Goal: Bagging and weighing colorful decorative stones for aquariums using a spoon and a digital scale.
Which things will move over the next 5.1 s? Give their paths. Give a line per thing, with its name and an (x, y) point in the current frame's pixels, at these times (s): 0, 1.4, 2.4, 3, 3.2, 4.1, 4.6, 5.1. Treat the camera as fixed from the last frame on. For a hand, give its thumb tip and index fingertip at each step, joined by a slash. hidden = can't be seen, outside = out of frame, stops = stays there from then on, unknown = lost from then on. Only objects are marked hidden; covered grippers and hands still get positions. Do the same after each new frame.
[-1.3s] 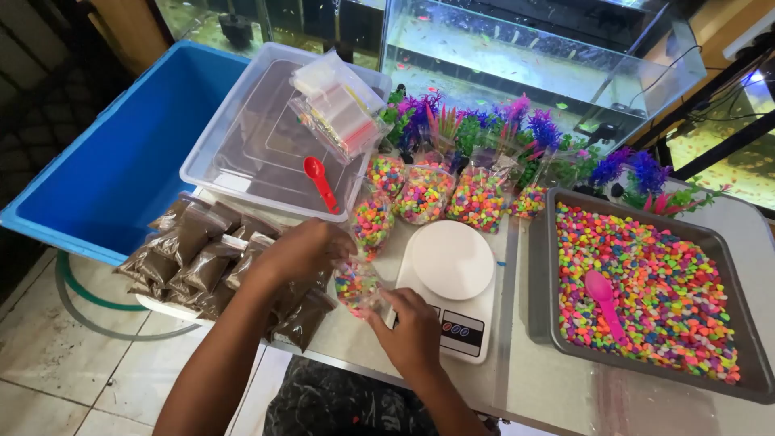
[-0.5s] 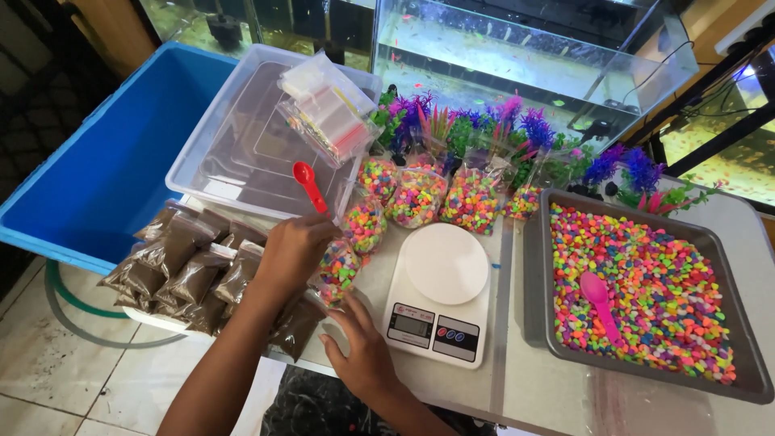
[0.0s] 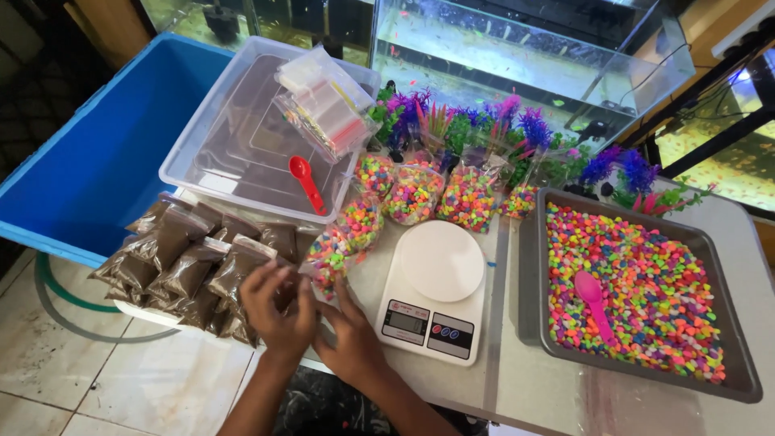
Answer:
empty clear plastic bag: hidden hidden hidden hidden hidden (631, 402) (659, 412) (428, 326)
left hand: (302, 278)/(284, 271) (401, 345)/(382, 293) (394, 346)/(397, 324) (393, 339)/(392, 330) (393, 340)/(393, 331) (392, 340)/(391, 328) (387, 340)/(391, 333) (414, 370)/(410, 330)
right hand: (314, 332)/(310, 301) (418, 351)/(467, 309) (448, 374)/(452, 355) (608, 390)/(622, 414) (613, 394)/(608, 413) (636, 395)/(623, 400) (626, 402)/outside (426, 358)/(419, 346)

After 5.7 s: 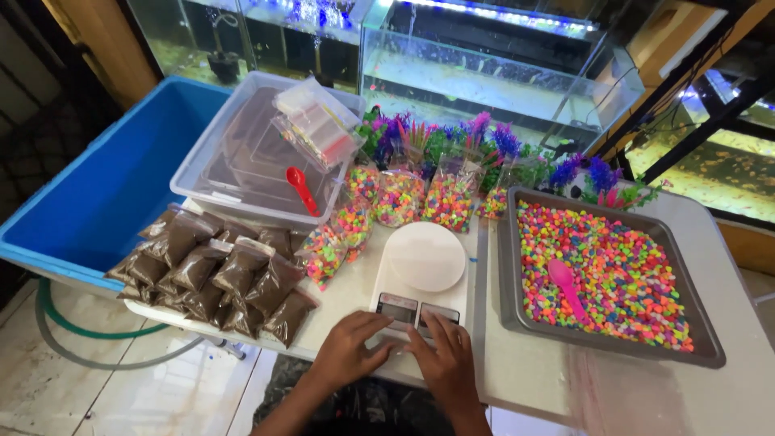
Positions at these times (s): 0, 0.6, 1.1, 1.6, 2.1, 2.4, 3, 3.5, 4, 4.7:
empty clear plastic bag: (409, 310) (402, 305) (403, 305) (403, 305) (403, 303) (403, 305) (404, 303) (403, 302) stops
left hand: (393, 342)/(394, 319) (387, 337)/(384, 295) (384, 339)/(373, 287) (386, 330)/(371, 283) (384, 333)/(370, 281) (380, 325)/(370, 282) (373, 315)/(371, 282) (380, 321)/(372, 283) (379, 315)/(373, 286) (384, 324)/(381, 290)
right hand: (404, 344)/(408, 329) (403, 343)/(417, 319) (399, 349)/(414, 319) (397, 353)/(413, 328) (410, 340)/(416, 329) (424, 335)/(422, 331) (429, 333)/(426, 330) (429, 332)/(420, 324) (428, 328)/(422, 326) (401, 344)/(420, 312)

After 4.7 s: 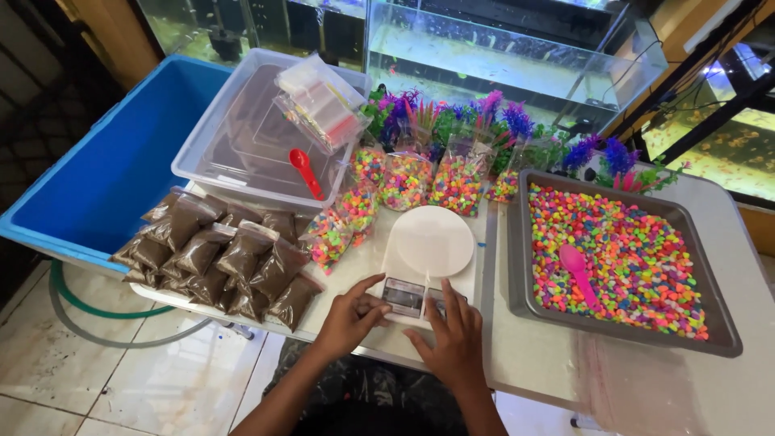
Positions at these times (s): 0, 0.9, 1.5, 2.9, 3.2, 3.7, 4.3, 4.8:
left hand: (389, 310)/(386, 276) (383, 305)/(377, 279) (381, 306)/(382, 290) (379, 319)/(391, 313) (379, 321)/(393, 300) (379, 318)/(391, 288) (382, 316)/(386, 284) (377, 312)/(384, 284)
right hand: (406, 330)/(426, 298) (410, 324)/(434, 299) (409, 326)/(427, 297) (406, 328)/(435, 285) (407, 328)/(437, 284) (408, 327)/(434, 286) (408, 328)/(432, 292) (410, 330)/(426, 307)

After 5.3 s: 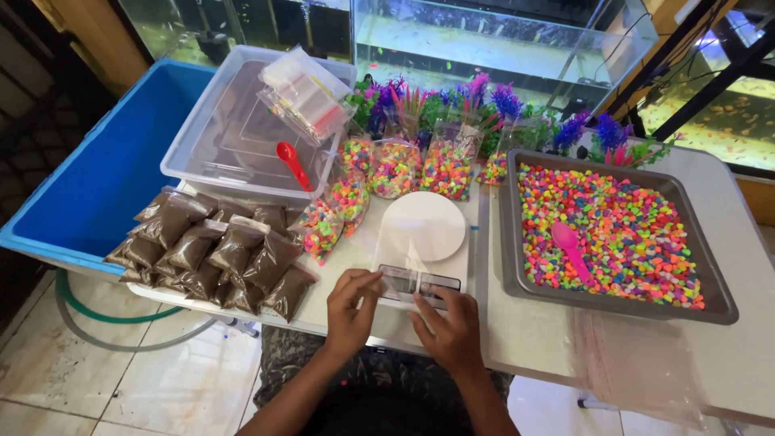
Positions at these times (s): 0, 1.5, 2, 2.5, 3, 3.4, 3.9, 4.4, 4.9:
empty clear plastic bag: (407, 266) (407, 310) (410, 306) (409, 306) (413, 292) (413, 277) stops
left hand: (374, 286)/(383, 272) (385, 287)/(387, 274) (401, 307)/(412, 298) (383, 291)/(401, 299) (403, 315)/(403, 298) (364, 298)/(387, 290) (377, 306)/(383, 299) (380, 295)/(383, 288) (391, 299)/(378, 275)
right hand: (413, 311)/(415, 297) (422, 307)/(424, 292) (411, 304)/(414, 308) (427, 291)/(425, 297) (429, 297)/(431, 288) (438, 294)/(439, 289) (428, 307)/(424, 299) (441, 304)/(441, 299) (442, 303)/(442, 299)

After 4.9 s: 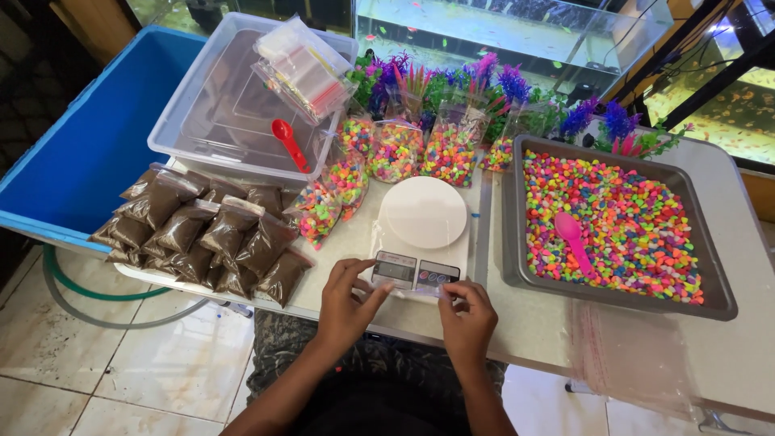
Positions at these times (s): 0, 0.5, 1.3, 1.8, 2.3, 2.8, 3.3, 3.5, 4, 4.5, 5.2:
left hand: (390, 286)/(377, 262) (383, 285)/(386, 276) (392, 293)/(394, 286) (381, 287)/(377, 278) (377, 284)/(375, 275) (382, 281)/(380, 272) (390, 285)/(390, 290) (385, 280)/(390, 288) (378, 274)/(382, 285) (370, 267)/(382, 291) (395, 284)/(375, 262)
right hand: (442, 292)/(442, 288) (436, 288)/(440, 283) (451, 285)/(455, 276) (439, 283)/(441, 276) (439, 289)/(446, 277) (446, 283)/(444, 277) (453, 289)/(448, 290) (449, 294)/(445, 295) (452, 280)/(450, 270) (449, 281)/(452, 291) (420, 298)/(430, 287)

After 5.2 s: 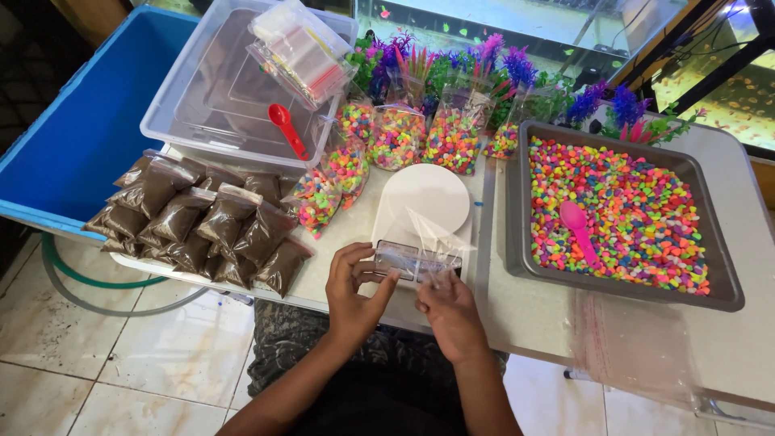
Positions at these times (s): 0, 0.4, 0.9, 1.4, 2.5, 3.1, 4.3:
empty clear plastic bag: (420, 246) (413, 241) (415, 231) (408, 234) (410, 234) stops
left hand: (395, 274)/(375, 253) (380, 267)/(379, 259) (386, 259)/(369, 267) (373, 251)/(370, 256) (389, 260)/(393, 271) (394, 265)/(399, 277) (426, 266)/(396, 212)
right hand: (421, 288)/(431, 277) (431, 279)/(439, 284) (430, 271)/(438, 277) (427, 271)/(433, 277) (409, 274)/(408, 255) (418, 257)/(421, 239) (414, 260)/(404, 267)

